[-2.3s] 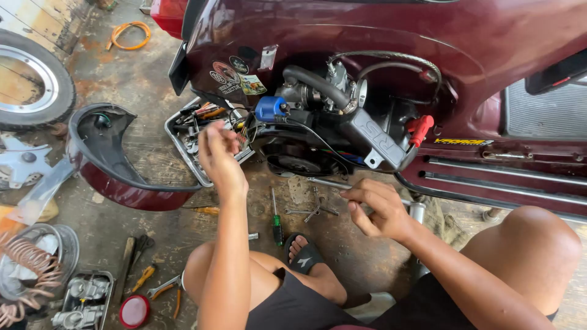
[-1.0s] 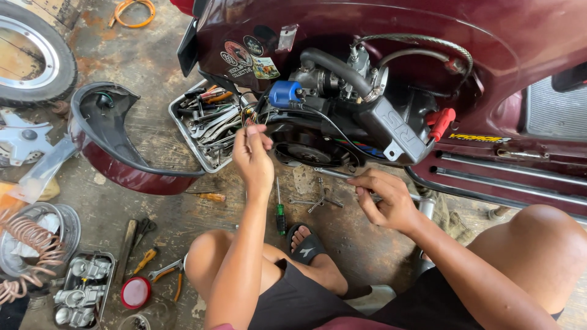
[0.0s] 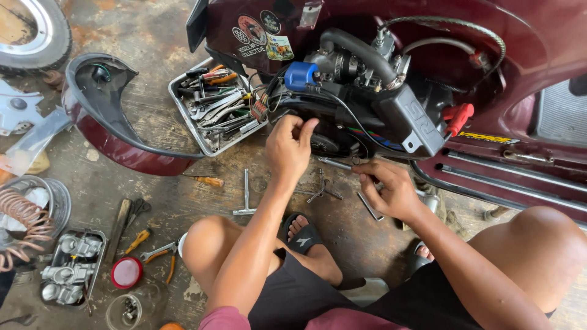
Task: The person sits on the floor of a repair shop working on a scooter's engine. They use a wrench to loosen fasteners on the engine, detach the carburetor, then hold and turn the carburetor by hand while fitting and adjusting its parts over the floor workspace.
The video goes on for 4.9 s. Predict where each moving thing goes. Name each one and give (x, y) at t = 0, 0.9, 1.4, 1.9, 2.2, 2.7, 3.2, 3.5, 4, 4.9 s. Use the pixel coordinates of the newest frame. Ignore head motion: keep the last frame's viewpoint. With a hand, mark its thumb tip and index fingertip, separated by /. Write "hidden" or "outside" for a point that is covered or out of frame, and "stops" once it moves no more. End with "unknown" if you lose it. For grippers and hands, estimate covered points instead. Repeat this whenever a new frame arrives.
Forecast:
left hand: (318, 122)/(303, 128) (298, 138)/(292, 142) (303, 142)/(303, 148) (310, 140)/(304, 142) (323, 142)/(304, 140) stops
right hand: (363, 174)/(355, 169) (350, 172)/(341, 147) (343, 179)/(344, 142) (338, 180)/(346, 142) (339, 176)/(346, 141) (336, 180)/(345, 144) (335, 179)/(341, 143) (333, 180)/(341, 143) (330, 181)/(344, 147) (327, 180)/(343, 143)

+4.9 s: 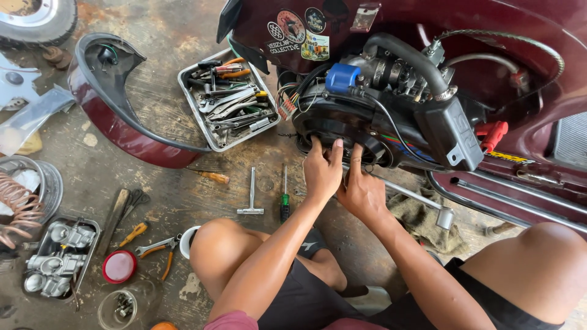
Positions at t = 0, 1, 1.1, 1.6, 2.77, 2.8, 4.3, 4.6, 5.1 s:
left hand: (344, 142)/(318, 138) (277, 132)/(284, 130) (280, 130)/(286, 128) (284, 129)/(288, 127) (285, 130)/(289, 128) (285, 130)/(289, 128) (266, 120)/(271, 118) (271, 123)/(276, 122) (300, 146)/(300, 147)
right hand: (341, 180)/(361, 143) (331, 162)/(312, 145) (329, 161)/(314, 142) (329, 160)/(311, 141) (329, 160)/(309, 143) (329, 161)/(309, 143) (329, 159)/(310, 141) (327, 165)/(310, 145) (336, 221)/(336, 211)

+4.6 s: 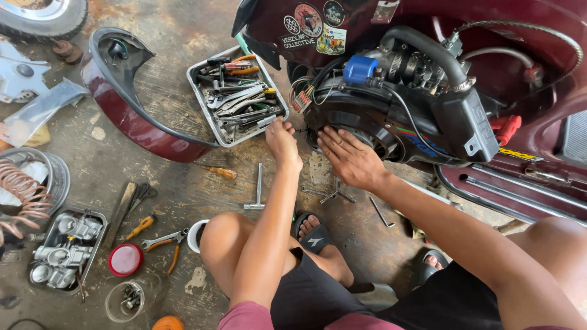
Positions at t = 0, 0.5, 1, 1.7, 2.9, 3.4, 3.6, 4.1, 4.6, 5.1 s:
left hand: (277, 119)/(282, 118) (306, 143)/(305, 145) (322, 182)/(313, 184) (336, 187)/(327, 180) (241, 175)/(238, 167) (281, 215)/(280, 209) (290, 217)/(291, 211) (266, 217)/(272, 214) outside unknown
right hand: (333, 159)/(317, 139) (341, 218)/(341, 208) (348, 208)/(346, 198) (376, 209)/(368, 197) (353, 214)/(344, 202) (347, 211)/(337, 198) (335, 207)/(323, 196) (288, 227)/(266, 218) outside unknown

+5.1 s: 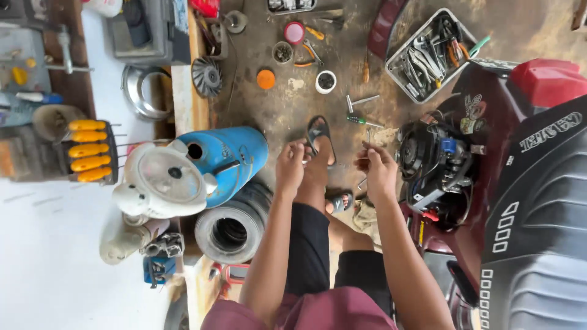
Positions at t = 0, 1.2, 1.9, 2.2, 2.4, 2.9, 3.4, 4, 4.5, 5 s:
white plastic jar: (326, 82) (326, 82) (326, 82) (326, 82) (326, 82) (326, 82) (326, 82) (319, 125) (306, 119) (305, 117)
red jar lid: (294, 32) (294, 32) (294, 32) (294, 32) (294, 32) (294, 32) (294, 32) (294, 32) (294, 32) (287, 84)
left hand: (301, 146)/(305, 144) (262, 93)/(270, 95) (268, 95)/(276, 98) (286, 79)/(287, 80) (291, 79)/(289, 80) (289, 81)/(287, 78) (288, 94)/(282, 89) (279, 106)/(273, 101) (281, 93)/(277, 91) (279, 95)/(278, 96)
right hand: (372, 150)/(366, 143) (325, 61)/(321, 60) (336, 68)/(332, 67) (328, 82)/(326, 80) (319, 105)/(320, 98) (325, 90)/(326, 87) (309, 92)/(313, 88) (328, 137)/(322, 118) (311, 130)/(308, 110) (301, 96)/(301, 90)

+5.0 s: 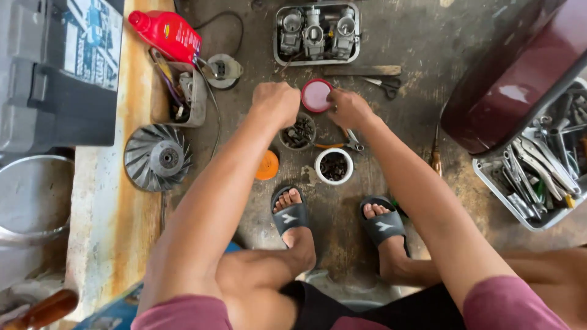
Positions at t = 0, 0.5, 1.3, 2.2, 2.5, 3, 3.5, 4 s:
red jar lid: (317, 95) (315, 98) (322, 95) (322, 95) (322, 95) (322, 93) (325, 88) (358, 100)
translucent inner jar lid: (317, 94) (314, 97) (335, 165) (332, 159) (331, 162) (340, 163) stops
left hand: (287, 107)/(285, 108) (286, 117)/(289, 116) (299, 116)/(304, 112) (294, 117)/(295, 114) (293, 116)/(294, 116) (287, 118)/(289, 119) (292, 117)/(294, 108) (343, 105)/(337, 94)
right hand: (329, 112)/(330, 100) (323, 109)/(317, 82) (331, 185)/(349, 174) (318, 165)/(329, 148) (318, 166)/(326, 146) (328, 114)/(332, 109) (326, 110)/(329, 99) (358, 121)/(378, 79)

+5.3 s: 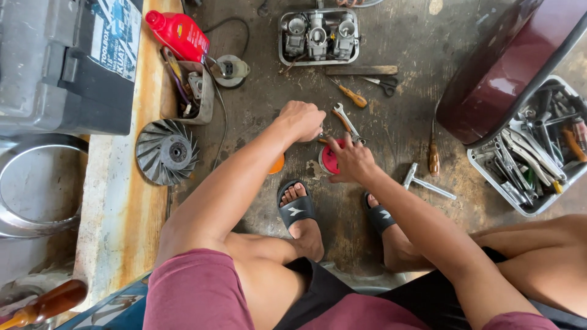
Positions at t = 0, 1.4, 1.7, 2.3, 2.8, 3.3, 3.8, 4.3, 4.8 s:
white plastic jar: (328, 161) (328, 161) (328, 161) (329, 159) (334, 162) (353, 136) (357, 111) (323, 74) (238, 130)
red jar lid: (334, 159) (332, 157) (330, 158) (331, 157) (335, 157) (355, 128) (360, 105) (311, 52) (238, 118)
left hand: (318, 130)/(315, 120) (293, 120)/(288, 112) (294, 121)/(289, 111) (296, 118)/(292, 108) (342, 144)/(337, 118) (367, 150)/(349, 106) (366, 133)/(354, 84) (323, 84)/(302, 26) (244, 137)/(231, 104)
right hand: (332, 182)/(331, 136) (332, 178)/(331, 140) (327, 175)/(332, 139) (330, 178)/(332, 135) (320, 176)/(345, 143) (332, 153)/(361, 122) (340, 136)/(368, 97) (326, 90)/(363, 44) (335, 115)/(347, 103)

